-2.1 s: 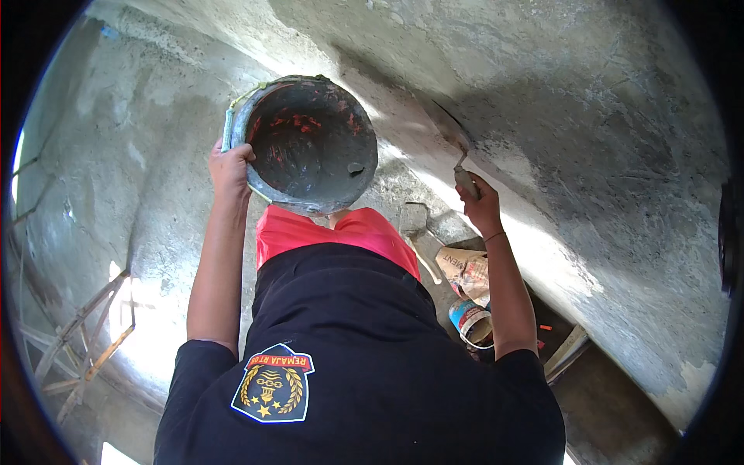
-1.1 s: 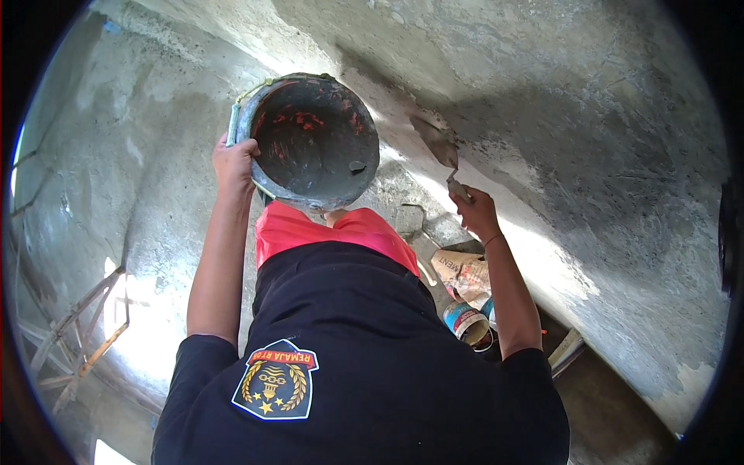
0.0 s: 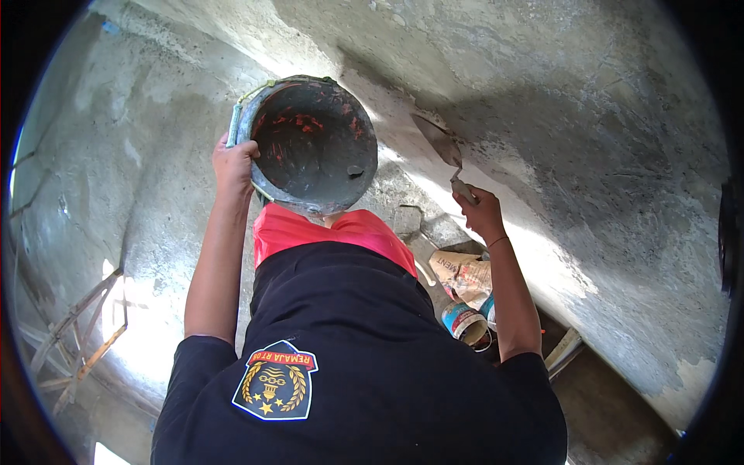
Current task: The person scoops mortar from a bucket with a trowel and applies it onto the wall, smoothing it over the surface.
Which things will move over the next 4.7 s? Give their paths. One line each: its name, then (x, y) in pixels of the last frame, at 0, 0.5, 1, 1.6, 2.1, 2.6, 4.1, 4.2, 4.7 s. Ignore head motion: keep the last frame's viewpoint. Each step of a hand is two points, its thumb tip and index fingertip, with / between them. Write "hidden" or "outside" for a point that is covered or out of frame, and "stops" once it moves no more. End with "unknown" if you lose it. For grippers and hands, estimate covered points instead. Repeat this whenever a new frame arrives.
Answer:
mortar-stained bucket: (306, 144) (303, 145) (305, 143) (303, 143) (296, 140) (296, 137) (274, 139) stops
pointed metal trowel: (450, 155) (452, 154) (470, 151) (464, 145) (452, 162) (456, 167) (460, 147) (456, 155) (450, 154)
left hand: (255, 148)/(249, 133) (253, 148)/(249, 133) (253, 146)/(249, 131) (252, 143)/(248, 130) (243, 143)/(238, 130) (243, 140)/(239, 125) (216, 130)/(219, 111) stops
right hand: (453, 194)/(458, 186) (459, 199)/(463, 192) (471, 196)/(477, 191) (469, 193)/(471, 187) (460, 206)/(463, 201) (460, 202)/(462, 200) (459, 183)/(470, 189) (453, 189)/(464, 196) (449, 188)/(459, 195)

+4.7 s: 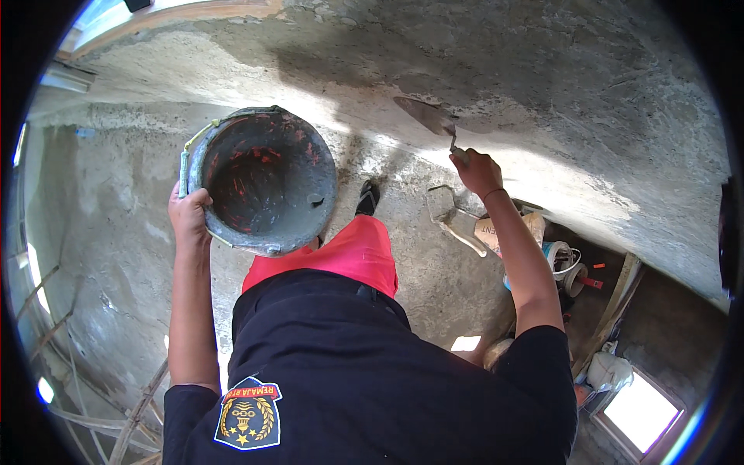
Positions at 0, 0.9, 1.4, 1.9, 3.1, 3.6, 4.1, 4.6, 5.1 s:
mortar-stained bucket: (260, 180) (263, 177) (263, 181) (264, 179) (254, 172) (249, 174) stops
pointed metal trowel: (439, 123) (427, 119) (437, 111) (430, 136) (360, 155) (359, 179) (347, 180) (339, 179) (346, 190)
left hand: (206, 196)/(201, 178) (208, 197)/(202, 180) (210, 201)/(203, 185) (210, 200)/(203, 184) (206, 178)/(200, 159) (202, 173)/(196, 155) (202, 169)/(197, 148) (206, 163)/(204, 137) (208, 160)/(204, 142)
right hand: (452, 157)/(465, 160) (441, 152)/(456, 155) (450, 150)/(461, 153) (442, 158)/(456, 166) (434, 171)/(418, 149) (430, 173)/(408, 159) (422, 168)/(397, 158) (412, 157)/(386, 152) (413, 194)/(394, 176)

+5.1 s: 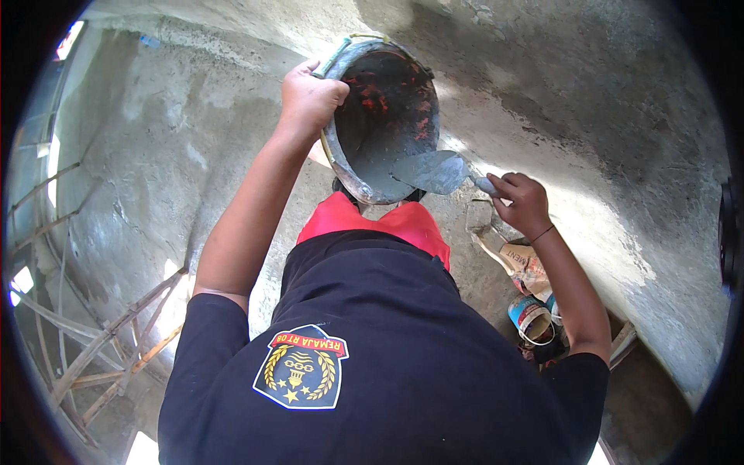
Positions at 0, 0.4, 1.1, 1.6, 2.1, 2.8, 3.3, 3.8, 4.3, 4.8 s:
mortar-stained bucket: (379, 119) (386, 125) (359, 116) (365, 119) (364, 124) (356, 130) (356, 131) (353, 133) (353, 132) (360, 129)
pointed metal trowel: (444, 173) (450, 187) (519, 158) (529, 147) (523, 149) (528, 144) (526, 145) (528, 155) stops
left hand: (342, 93)/(343, 76) (348, 94)/(348, 80) (307, 104)/(306, 85) (309, 109)/(307, 90) (309, 116)/(306, 96) (302, 123)/(298, 104) (301, 125)/(299, 106) (298, 128)/(294, 109) (298, 128)/(295, 109) (307, 120)/(304, 103)
right hand: (498, 198)/(490, 178) (488, 221)/(488, 200) (514, 201)/(524, 194) (527, 188)/(534, 185) (523, 190)/(532, 188) (522, 185)/(531, 185) (527, 186)/(535, 187) (528, 194)/(538, 189) (532, 192)/(542, 187) (535, 196)/(545, 191)

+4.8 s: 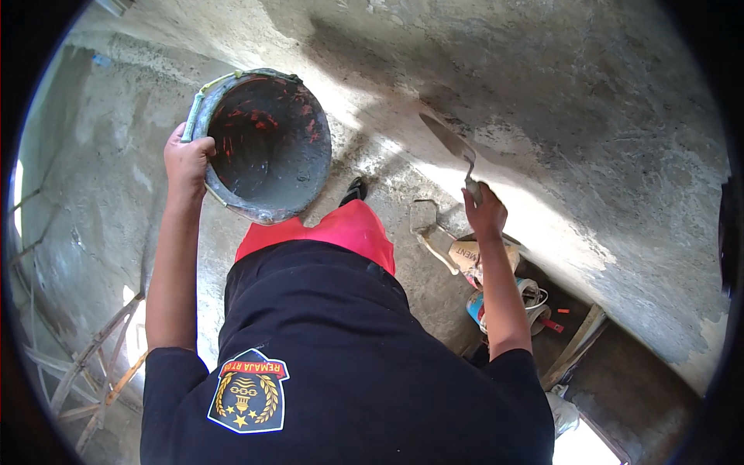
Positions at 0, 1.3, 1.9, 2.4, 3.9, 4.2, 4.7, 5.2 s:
mortar-stained bucket: (263, 144) (250, 139) (251, 133) (258, 137) (268, 125) (288, 124) (302, 132) (299, 137)
pointed metal trowel: (460, 150) (337, 157) (341, 152) (324, 163) (379, 159) (391, 156) (450, 162) (462, 147)
left hand: (210, 142)/(208, 126) (207, 127)/(204, 113) (209, 118)/(206, 102) (219, 115)/(218, 100) (217, 116)/(213, 99) (230, 116)/(226, 99) (246, 133)/(240, 117) (244, 142)/(237, 127)
right hand: (466, 190)/(479, 184) (406, 154)/(391, 145) (410, 146)/(395, 139) (395, 144)/(374, 137) (401, 207)/(409, 189) (412, 203)/(421, 185) (454, 206)/(464, 195) (466, 189)/(476, 179)

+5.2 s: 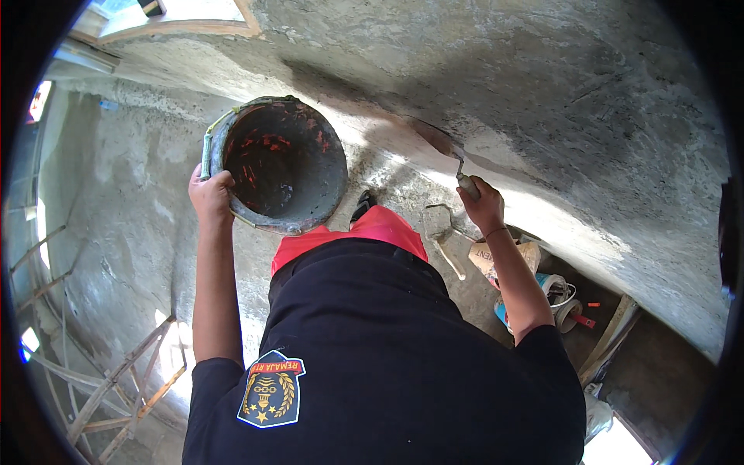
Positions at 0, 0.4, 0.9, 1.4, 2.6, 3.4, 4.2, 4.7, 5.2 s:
mortar-stained bucket: (278, 164) (276, 162) (275, 164) (274, 168) (277, 170) (278, 172) (271, 173) (262, 176) (258, 174)
pointed metal trowel: (449, 148) (445, 158) (444, 146) (447, 145) (439, 157) (441, 152) (459, 155) (442, 154) (455, 161)
left hand: (228, 175)/(221, 163) (227, 174)/(220, 163) (226, 174)/(219, 164) (227, 179)/(221, 166) (229, 177)/(223, 165) (231, 179)/(223, 168) (225, 181)/(220, 165) (218, 181)/(213, 166) (214, 183)/(209, 168)

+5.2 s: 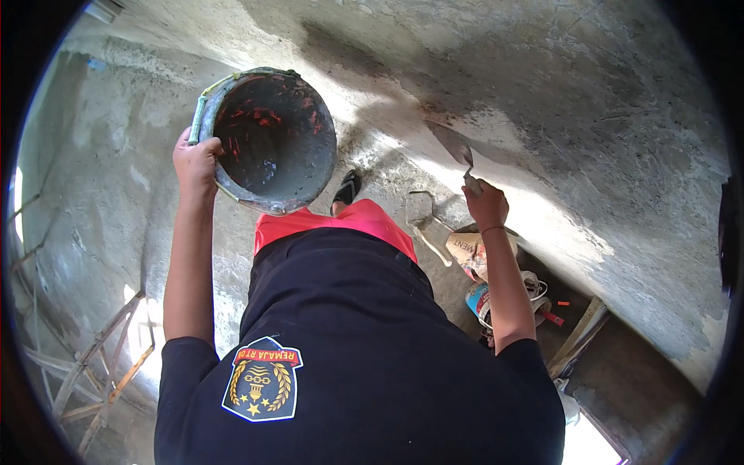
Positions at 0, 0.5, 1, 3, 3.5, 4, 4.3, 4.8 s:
mortar-stained bucket: (267, 139) (267, 138) (267, 136) (262, 137) (262, 138) (256, 138) (247, 136) (233, 132)
pointed metal trowel: (460, 152) (463, 146) (462, 151) (461, 137) (470, 145) (469, 146) (460, 162) (302, 150)
left hand: (218, 143)/(213, 126) (217, 140)/(214, 122) (217, 138)/(213, 123) (213, 139)/(208, 127) (211, 136)/(207, 122) (208, 137)/(204, 121) (200, 133)/(198, 116) (190, 125)/(191, 103)
right hand: (464, 189)/(474, 184) (461, 189)/(473, 184) (461, 194)/(474, 188) (466, 182)/(479, 176) (476, 183)/(486, 181) (476, 188)/(488, 188) (468, 198)/(480, 199) (362, 167)/(353, 152)

